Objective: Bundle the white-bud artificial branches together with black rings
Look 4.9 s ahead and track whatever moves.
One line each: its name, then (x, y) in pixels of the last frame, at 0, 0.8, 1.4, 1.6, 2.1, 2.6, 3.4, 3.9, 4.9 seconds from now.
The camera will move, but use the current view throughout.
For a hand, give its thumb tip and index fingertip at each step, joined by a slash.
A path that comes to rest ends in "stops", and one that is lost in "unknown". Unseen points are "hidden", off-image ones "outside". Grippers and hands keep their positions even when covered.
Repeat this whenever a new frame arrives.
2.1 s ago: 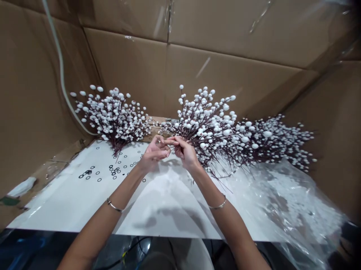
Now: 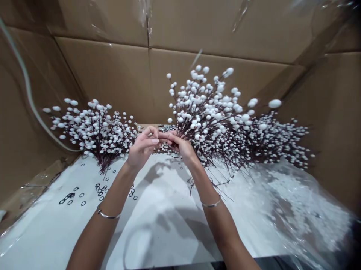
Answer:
bunch of white-bud branches: (208, 113) (181, 128) (197, 128) (204, 127) (217, 130) (224, 133) (222, 134) (221, 134) (250, 142)
left hand: (157, 141)/(157, 138) (143, 130)/(154, 137) (147, 139)/(158, 129) (149, 143)/(160, 128) (151, 145)/(161, 127) (162, 146)/(165, 135) (169, 147)/(167, 134) (171, 149)/(169, 135) (185, 155)/(190, 147)

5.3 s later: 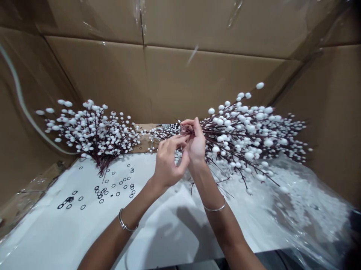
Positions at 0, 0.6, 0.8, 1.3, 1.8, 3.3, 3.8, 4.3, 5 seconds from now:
bunch of white-bud branches: (237, 135) (244, 124) (248, 117) (209, 90) (171, 91) (167, 89) (165, 84) (168, 85) (165, 89)
left hand: (185, 153)/(188, 145) (179, 143)/(179, 133) (178, 146)/(180, 130) (157, 137)/(158, 134) (162, 131)/(159, 136) (165, 142)/(158, 134) (152, 128)/(145, 128) (154, 130)/(149, 135) (155, 133)/(145, 143)
right hand: (197, 117)/(185, 124) (191, 117)/(176, 126) (182, 120)/(167, 128) (166, 132)/(156, 140) (157, 154)/(149, 162) (154, 142)/(160, 134) (154, 140)/(159, 136) (150, 145)/(154, 143) (152, 146)/(160, 152)

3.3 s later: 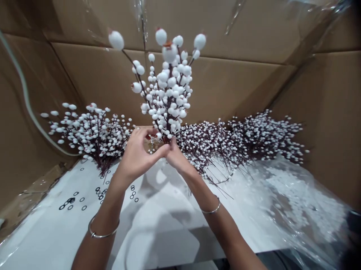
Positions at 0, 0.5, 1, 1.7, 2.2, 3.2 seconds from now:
bunch of white-bud branches: (168, 94) (166, 89) (169, 90) (166, 94) (156, 92) (153, 95)
left hand: (165, 144)/(159, 136) (153, 130)/(146, 130) (156, 132)/(150, 137) (156, 135)/(146, 145) (139, 129)/(136, 123) (139, 125)/(136, 127)
right hand: (155, 144)/(161, 136) (155, 142)/(160, 138) (151, 147)/(155, 144) (153, 148)/(161, 153) (146, 152)/(149, 156) (145, 156)/(147, 159)

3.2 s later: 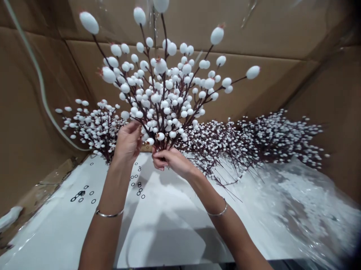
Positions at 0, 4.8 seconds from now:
bunch of white-bud branches: (165, 92) (150, 104)
left hand: (149, 122)/(145, 124) (140, 130)/(143, 133)
right hand: (154, 153)/(157, 157) (150, 158)/(169, 163)

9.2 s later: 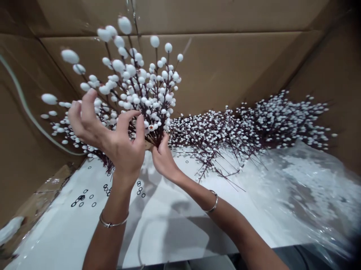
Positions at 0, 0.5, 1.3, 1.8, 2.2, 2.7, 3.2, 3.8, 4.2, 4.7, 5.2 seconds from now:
bunch of white-bud branches: (138, 92) (136, 95) (178, 90) (183, 90) (179, 90) (175, 91) (166, 94) (157, 129) (149, 150) (176, 134) (165, 151)
right hand: (152, 145)/(157, 130) (150, 148)/(155, 132) (163, 125)/(165, 133) (167, 122)/(168, 134) (163, 123)/(160, 127) (165, 123)/(162, 133) (162, 125)/(158, 134) (154, 162)/(159, 173) (154, 195)/(154, 202) (171, 173)/(172, 183) (182, 181)/(184, 185)

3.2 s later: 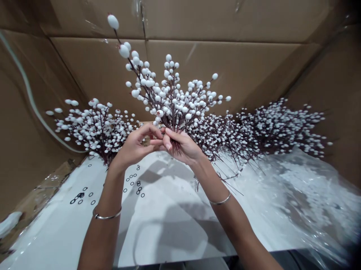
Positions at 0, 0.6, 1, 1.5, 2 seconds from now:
bunch of white-bud branches: (172, 97) (161, 130) (151, 150) (178, 136) (166, 152)
left hand: (166, 145)/(161, 139) (156, 167)/(160, 171) (161, 184)/(163, 197) (150, 183)/(150, 177) (124, 184)/(126, 184)
right hand: (166, 128)/(161, 136) (156, 163)/(160, 173) (155, 195)/(154, 202) (172, 174)/(172, 184) (182, 182)/(183, 187)

